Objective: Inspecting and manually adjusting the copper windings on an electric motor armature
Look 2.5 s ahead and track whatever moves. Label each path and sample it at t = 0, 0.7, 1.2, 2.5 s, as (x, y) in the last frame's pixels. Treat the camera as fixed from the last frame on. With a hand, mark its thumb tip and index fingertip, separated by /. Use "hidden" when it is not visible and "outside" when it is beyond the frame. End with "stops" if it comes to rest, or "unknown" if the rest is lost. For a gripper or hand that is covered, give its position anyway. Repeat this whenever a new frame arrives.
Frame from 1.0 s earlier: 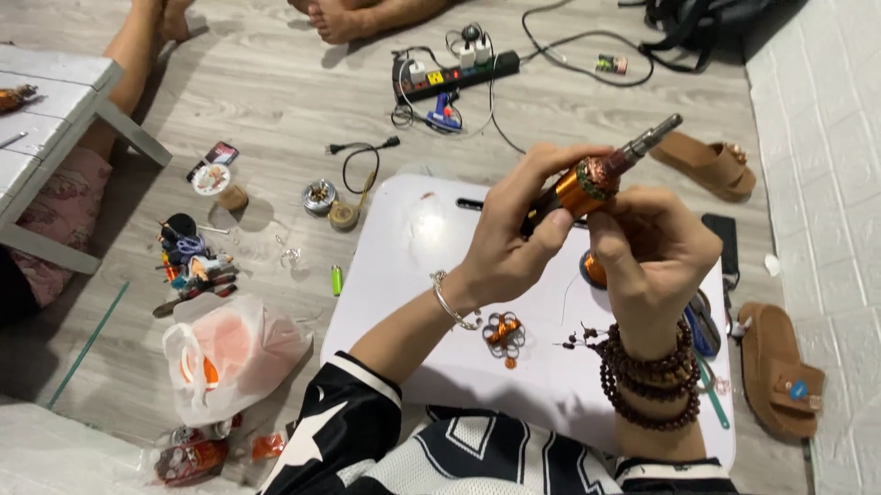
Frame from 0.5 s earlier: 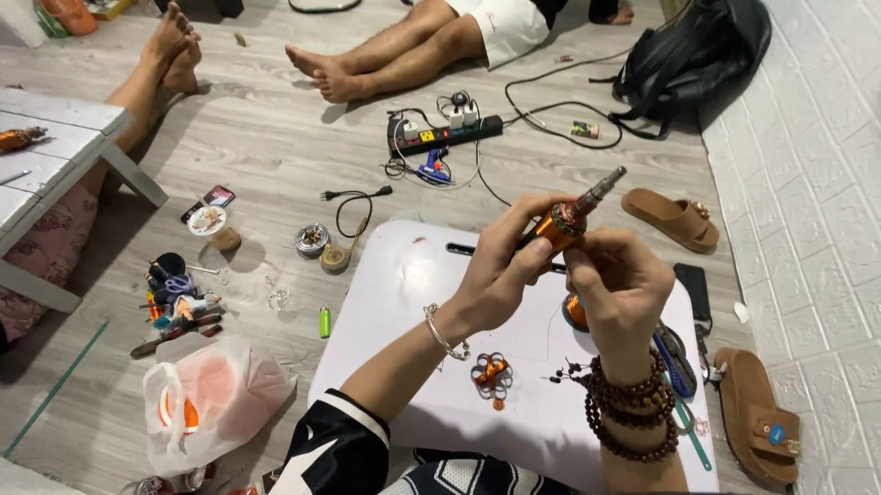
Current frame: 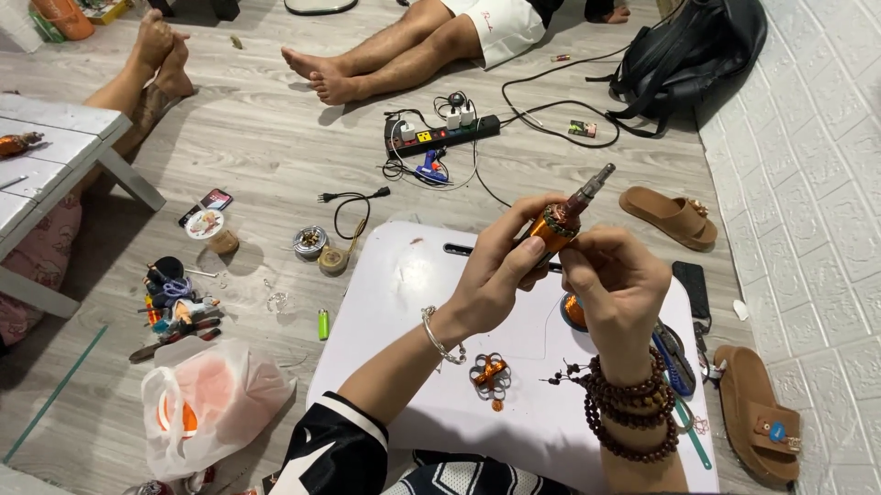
left hand: (535, 236)/(566, 198) (538, 235)/(573, 199) (534, 226)/(572, 189) (536, 256)/(562, 204)

